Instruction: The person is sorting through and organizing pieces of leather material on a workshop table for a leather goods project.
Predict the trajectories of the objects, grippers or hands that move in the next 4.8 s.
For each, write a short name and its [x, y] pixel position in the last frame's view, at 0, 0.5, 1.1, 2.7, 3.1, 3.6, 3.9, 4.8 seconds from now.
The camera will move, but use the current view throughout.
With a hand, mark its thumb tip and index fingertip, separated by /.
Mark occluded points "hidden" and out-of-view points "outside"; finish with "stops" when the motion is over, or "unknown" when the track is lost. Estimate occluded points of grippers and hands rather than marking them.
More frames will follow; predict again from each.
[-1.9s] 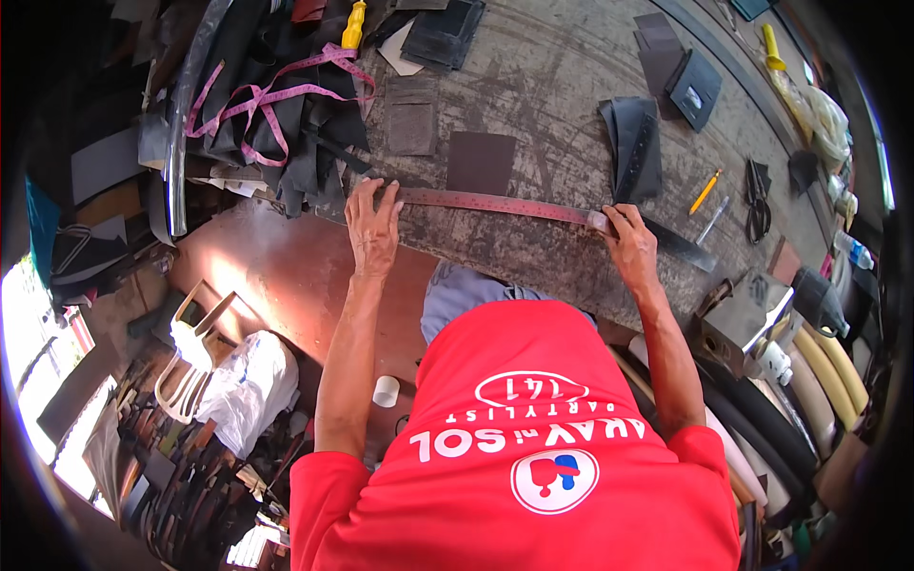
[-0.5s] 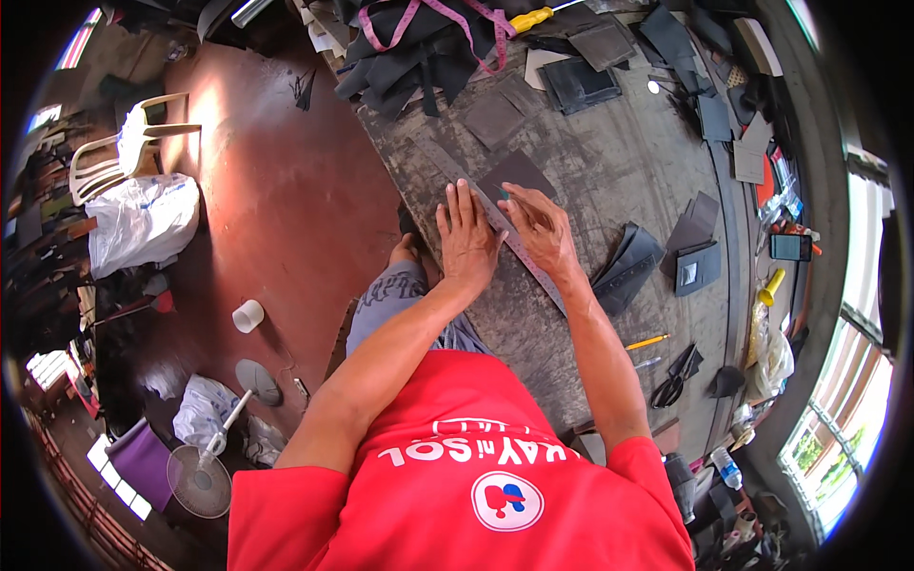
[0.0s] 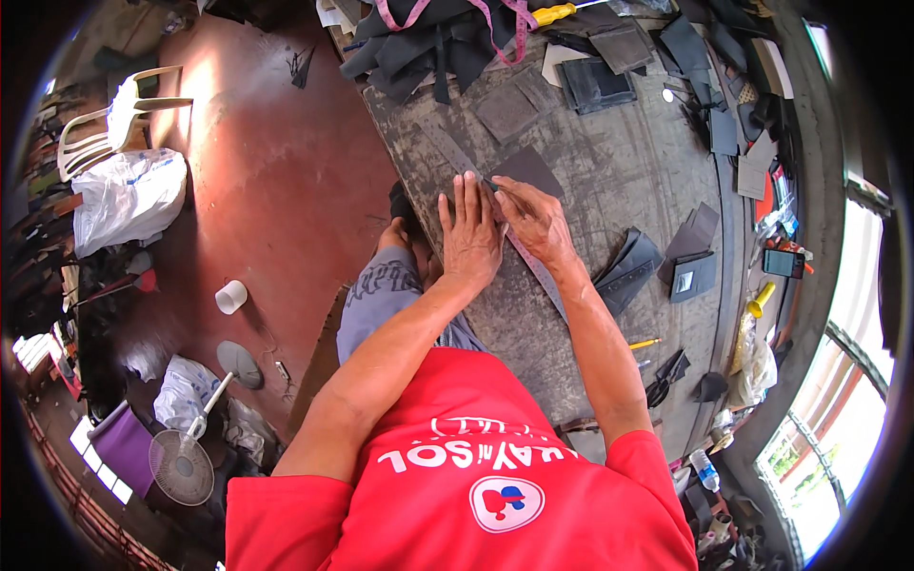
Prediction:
steel ruler: [498, 216] [498, 218] [507, 222] [594, 248] [601, 260] stops
wooden-handled leather knife: [496, 191] [488, 186] [533, 247] hidden [545, 336] stops
brown leather square: [528, 171] [528, 171] [528, 171] [493, 147] [468, 164] stops
narrow brown leather offcut: hidden hidden hidden [541, 205] [541, 205] [544, 220] [537, 224] [529, 215]
left hand: [500, 225]/[481, 182] [496, 228]/[486, 185] [507, 230]/[482, 187] [490, 149]/[499, 138] [458, 171]/[463, 162] [458, 179]/[472, 174] stops
right hand: [501, 198]/[500, 181] [493, 191]/[491, 182] [530, 246]/[530, 235] [526, 325]/[546, 321] [532, 261]/[576, 260] [497, 235]/[544, 228] [543, 229]/[585, 245] [558, 258]/[588, 258]

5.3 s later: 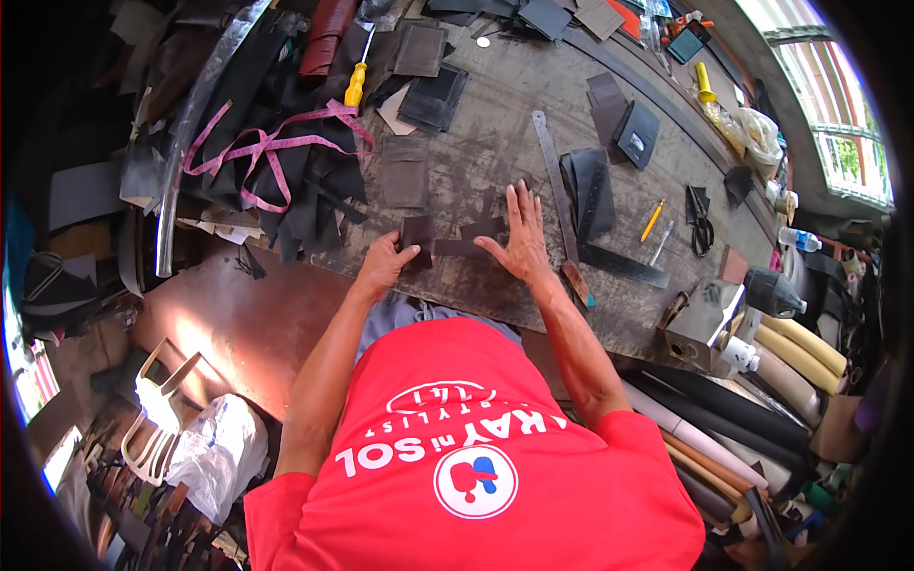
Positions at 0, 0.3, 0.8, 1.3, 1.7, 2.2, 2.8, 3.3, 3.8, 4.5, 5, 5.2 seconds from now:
brown leather square: [417, 241] [416, 240] [419, 241] [357, 272] [321, 330] [262, 405] [247, 477] [280, 497] [283, 493] [245, 487] [260, 460] [288, 461]
brown leather offcut strip: [457, 248] [441, 254] [442, 261] [513, 214] [505, 230] [328, 275] [219, 309] [179, 468] hidden hidden hidden hidden
narrow brown leather offcut: [483, 228] [459, 234] [448, 250] [513, 211] [509, 222] hidden hidden hidden hidden hidden hidden hidden
left hand: [419, 248]/[422, 239] [416, 246]/[419, 237] [418, 247]/[419, 239] [364, 279]/[364, 270] [331, 335]/[329, 326] [266, 408]/[264, 401] [247, 476]/[246, 473] [278, 496]/[278, 495] [280, 493]/[283, 491] [239, 488]/[246, 485] [253, 464]/[263, 457] [282, 462]/[292, 451]
right hand: [477, 241]/[509, 189] [459, 279]/[455, 243] [447, 269]/[448, 227] [503, 212]/[505, 214] [498, 223]/[497, 227] [483, 261]/[495, 257] [209, 303]/[217, 306] [172, 467]/[175, 466] [187, 461]/[189, 456] [205, 465]/[210, 477] [272, 470]/[282, 467] [292, 478]/[293, 462]

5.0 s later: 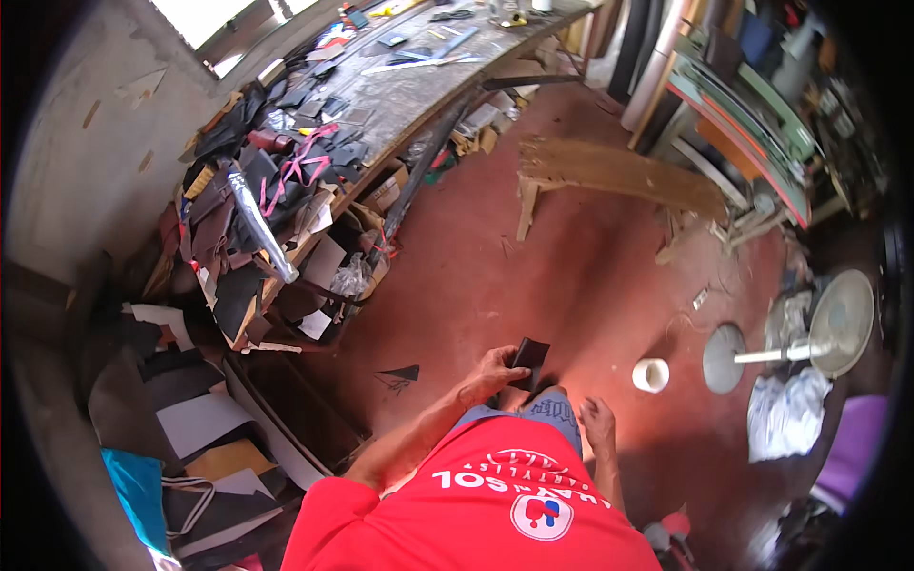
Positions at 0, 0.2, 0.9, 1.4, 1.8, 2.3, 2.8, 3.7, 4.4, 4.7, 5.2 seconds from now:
brown leather square: [528, 361] [536, 304] [447, 129] [405, 81] [393, 69] [379, 83] [356, 85] [346, 90] [336, 92] stops
left hand: [528, 373]/[529, 358] [534, 316]/[529, 303] [444, 143]/[444, 142] [406, 94]/[407, 92] [394, 81]/[392, 83] [382, 96]/[379, 100] [342, 120]/[324, 127] [331, 125]/[327, 129] [337, 110]/[326, 107] [383, 99]/[371, 96] [385, 97]/[374, 97]
right hand: [580, 409]/[585, 400] [554, 305]/[544, 308] [458, 131]/[469, 133] [414, 86]/[416, 89] [401, 72]/[404, 77] [385, 83]/[387, 89] [364, 87]/[368, 91] [353, 91]/[358, 93] [353, 87]/[349, 84] [383, 93]/[372, 91] [385, 94]/[374, 91]

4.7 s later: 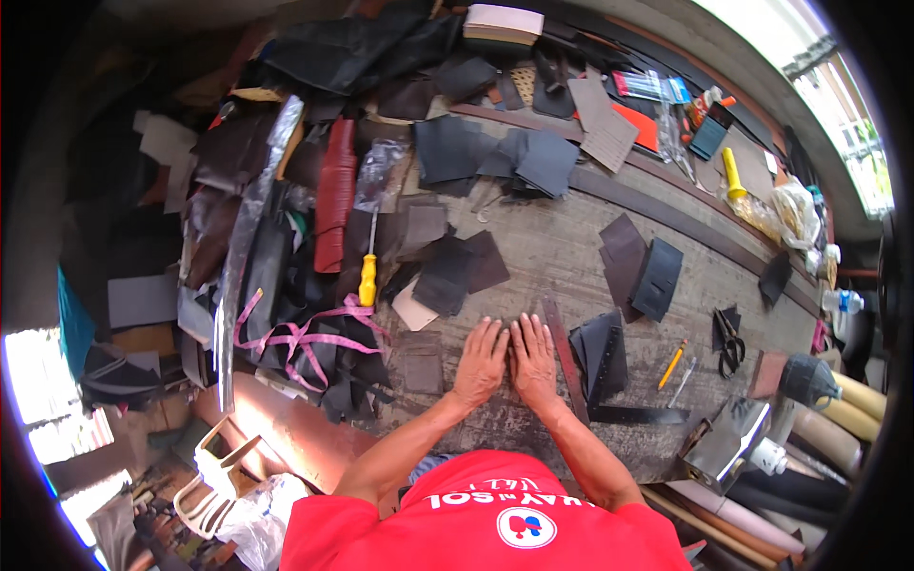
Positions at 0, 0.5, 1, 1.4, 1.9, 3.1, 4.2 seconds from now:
left hand: [502, 355]/[504, 330] [511, 351]/[510, 325] [511, 347]/[512, 321] [509, 376]/[509, 347] [500, 396]/[506, 367] [353, 208]/[324, 178] [412, 358]/[416, 334]

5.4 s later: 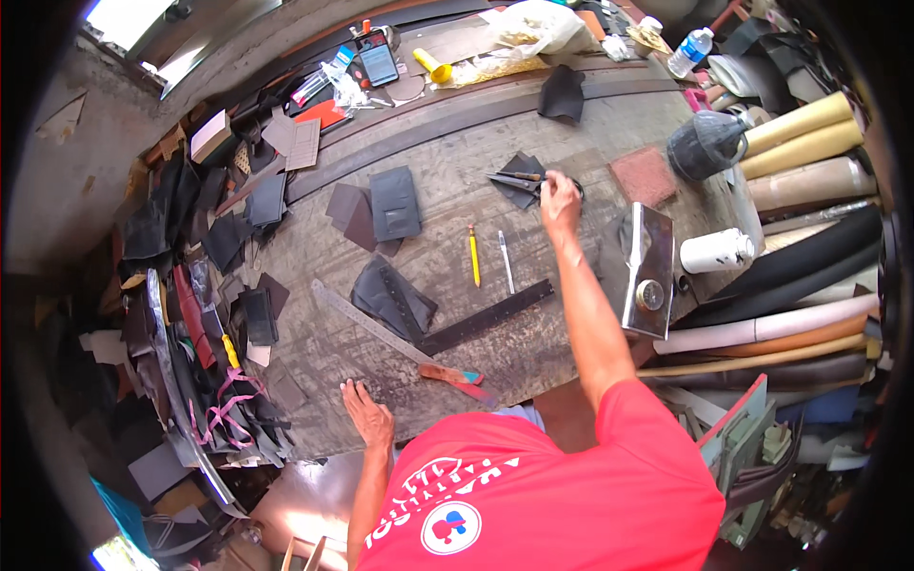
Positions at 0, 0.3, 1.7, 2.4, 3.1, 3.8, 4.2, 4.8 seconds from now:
dark leather square: [520, 176] [525, 178] [530, 148] [443, 349] [400, 387] [367, 407] [372, 396] [371, 393]
dark leather square: hidden hidden [529, 153] [433, 347] [366, 393] [358, 380] [374, 392] [376, 390]
left hand: [376, 407]/[358, 384] [382, 405]/[362, 386] [378, 408]/[359, 387] [421, 347]/[427, 336] [352, 389]/[359, 378] [348, 380]/[368, 375] [340, 376]/[374, 373] [362, 386]/[376, 378]
right hand: [541, 191]/[545, 181] [540, 168]/[542, 150] [548, 145]/[552, 141] [453, 339]/[455, 323] [419, 376]/[416, 363] [382, 391]/[380, 377] [381, 383]/[382, 367] [380, 377]/[386, 353]

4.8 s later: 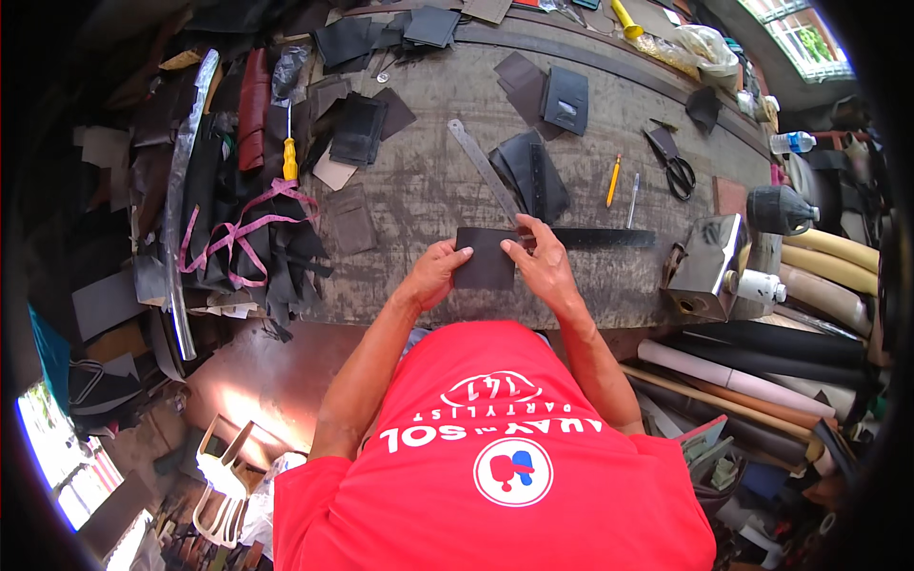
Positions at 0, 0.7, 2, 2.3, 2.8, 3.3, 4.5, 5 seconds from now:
dark leather square: [486, 258] [460, 223] [409, 151] [403, 136] [403, 137] [400, 133] [436, 199] [435, 202]
dark leather square: [486, 258] [460, 223] [409, 151] [403, 136] [403, 137] [400, 133] [436, 199] [435, 202]
left hand: [471, 249]/[485, 246] [447, 226]/[456, 214] [396, 154]/[403, 151] [392, 151]/[404, 148] [391, 146]/[407, 149] [391, 146]/[408, 149] [414, 193]/[417, 188] [420, 203]/[422, 201]
right hand: [505, 245]/[515, 224] [473, 227]/[474, 216] [422, 141]/[426, 137] [411, 120]/[416, 114] [411, 121]/[416, 117] [409, 118]/[406, 102] [450, 186]/[439, 168] [453, 194]/[457, 188]

